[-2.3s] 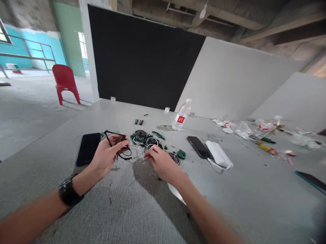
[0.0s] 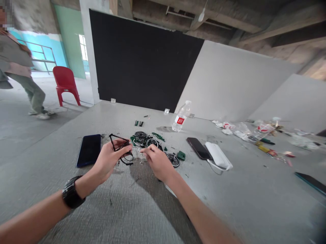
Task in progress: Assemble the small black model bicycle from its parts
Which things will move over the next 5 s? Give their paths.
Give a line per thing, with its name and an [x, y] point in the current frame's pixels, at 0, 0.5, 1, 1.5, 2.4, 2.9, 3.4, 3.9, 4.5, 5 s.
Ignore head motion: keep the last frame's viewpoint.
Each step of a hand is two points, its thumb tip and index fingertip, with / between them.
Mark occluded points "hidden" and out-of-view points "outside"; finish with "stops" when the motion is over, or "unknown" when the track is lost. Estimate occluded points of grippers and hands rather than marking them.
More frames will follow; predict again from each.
black model bicycle frame: [121, 147] [127, 151] [128, 152] [129, 152] [131, 155] [128, 153] [133, 160] [133, 162] stops
left hand: [133, 145]/[131, 142] [136, 154]/[135, 148] [136, 155]/[139, 151] [134, 153]/[135, 149] [136, 156]/[138, 148] [134, 154]/[136, 149] [144, 160]/[147, 160] [145, 163]/[146, 163] stops
right hand: [146, 153]/[140, 152] [143, 152]/[135, 150] [141, 152]/[135, 150] [143, 153]/[140, 152] [140, 152]/[139, 159] [143, 156]/[137, 150] [145, 152]/[144, 146] stops

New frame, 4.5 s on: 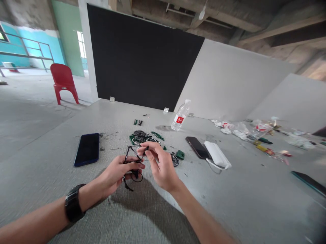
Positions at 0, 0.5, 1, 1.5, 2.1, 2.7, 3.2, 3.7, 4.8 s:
black model bicycle frame: [132, 163] [133, 162] [132, 163] [132, 163] [131, 162] [125, 150] [127, 151] [129, 153] [133, 154]
left hand: [143, 164]/[144, 164] [144, 164]/[144, 164] [144, 164]/[145, 164] [144, 165]/[145, 167] [145, 165]/[145, 167] [133, 151]/[134, 145] [133, 152]/[136, 145] [132, 154]/[137, 142] [134, 158]/[140, 145]
right hand: [147, 152]/[140, 145] [148, 152]/[140, 144] [148, 151]/[141, 145] [144, 154]/[142, 153] [142, 155]/[142, 156] [142, 155]/[141, 155] [139, 158]/[139, 162] [140, 149]/[140, 162] [139, 151]/[144, 162]

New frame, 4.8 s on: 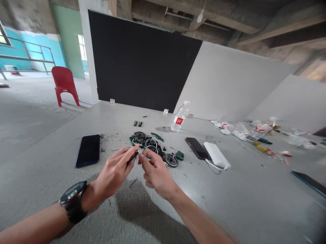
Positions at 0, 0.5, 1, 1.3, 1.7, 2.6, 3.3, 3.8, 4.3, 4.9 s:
black model bicycle frame: [133, 155] [129, 153] [131, 156] [132, 156] [135, 153] [144, 150] [142, 162] [139, 160] [131, 151] [130, 149]
small black screwdriver: hidden [153, 156] [149, 158] [150, 159] [152, 156] [156, 150] hidden hidden [157, 152] [153, 153]
left hand: [135, 159]/[140, 146] [135, 153]/[138, 145] [135, 153]/[143, 149] [135, 152]/[142, 149] [131, 144]/[141, 144] [140, 151]/[145, 154] [140, 159]/[133, 144] [138, 155]/[132, 153] [133, 148]/[126, 148] [132, 146]/[123, 147]
right hand: [140, 152]/[144, 163] [143, 150]/[146, 155] [136, 159]/[140, 161] [137, 159]/[141, 162] [142, 152]/[146, 159] [150, 146]/[151, 152] [141, 152]/[143, 161] [138, 156]/[140, 163] [144, 153]/[145, 152] [144, 151]/[143, 151]

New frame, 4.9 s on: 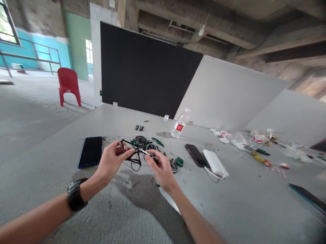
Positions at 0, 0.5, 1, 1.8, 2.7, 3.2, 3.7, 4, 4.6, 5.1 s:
black model bicycle frame: [132, 152] [139, 158] [135, 159] [127, 144] [139, 156] [132, 149] [131, 149] [133, 149] [139, 160] [139, 160]
small black screwdriver: [154, 158] [157, 157] [160, 153] hidden hidden [157, 161] [154, 163] [153, 163] hidden hidden
left hand: [134, 149]/[126, 150] [138, 151]/[138, 149] [138, 151]/[141, 156] [128, 143]/[127, 142] [140, 158]/[140, 153] [133, 150]/[127, 137] [130, 149]/[134, 143] [130, 145]/[135, 143] [140, 153]/[143, 155] [140, 153]/[144, 155]
right hand: [146, 155]/[145, 155] [149, 153]/[151, 159] [154, 151]/[157, 158] [159, 150]/[156, 155] [154, 151]/[151, 148] [148, 158]/[147, 158] [144, 162]/[142, 162] [143, 163]/[142, 162] [151, 152]/[149, 148] [148, 155]/[147, 152]

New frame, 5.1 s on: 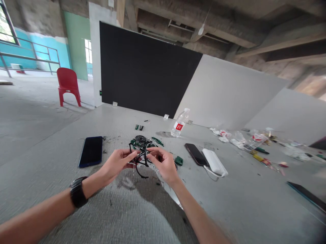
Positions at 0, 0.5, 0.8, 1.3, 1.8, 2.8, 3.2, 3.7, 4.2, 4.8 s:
black model bicycle frame: [139, 159] [138, 161] [138, 160] [133, 153] [127, 143] [129, 147] [130, 151] [131, 152] [130, 155] [127, 155]
small black screwdriver: hidden hidden hidden [157, 159] [154, 159] [165, 160] hidden hidden hidden hidden
flat black bicycle part: hidden hidden hidden hidden hidden hidden hidden hidden [165, 146] [148, 159]
left hand: [140, 152]/[144, 154] [142, 159]/[143, 159] [141, 153]/[143, 157] [134, 145]/[137, 148] [128, 139]/[129, 139] [130, 144]/[131, 141] [134, 147]/[133, 144] [134, 148]/[135, 146] [136, 151]/[135, 149] [138, 153]/[133, 152]
right hand: [148, 154]/[147, 151] [146, 156]/[146, 153] [147, 156]/[145, 154] [147, 156]/[145, 155] [150, 161]/[148, 156] [160, 163]/[160, 157] [163, 147]/[160, 146] [167, 145]/[165, 146] [165, 141]/[162, 142] [150, 152]/[148, 154]

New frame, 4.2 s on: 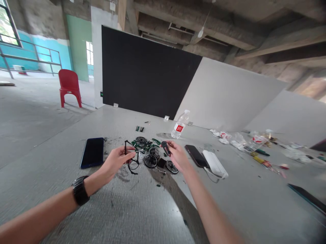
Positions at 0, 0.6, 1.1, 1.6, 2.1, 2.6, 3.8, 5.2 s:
flat black bicycle part: [166, 148] [149, 160] [146, 161] [140, 163] [138, 163] [140, 165] [137, 169] [137, 169]
left hand: [136, 153]/[136, 150] [139, 154]/[134, 153] [140, 158]/[133, 153] [136, 162]/[131, 156] [132, 162]/[130, 156] [133, 161]/[130, 156] [136, 156]/[128, 152] [141, 163]/[139, 155]
right hand: [166, 143]/[162, 143] [150, 153]/[148, 156] [148, 155]/[145, 156] [143, 159]/[139, 160] [140, 159]/[137, 159] [140, 156]/[137, 159] [140, 141]/[138, 142] [144, 154]/[142, 151]

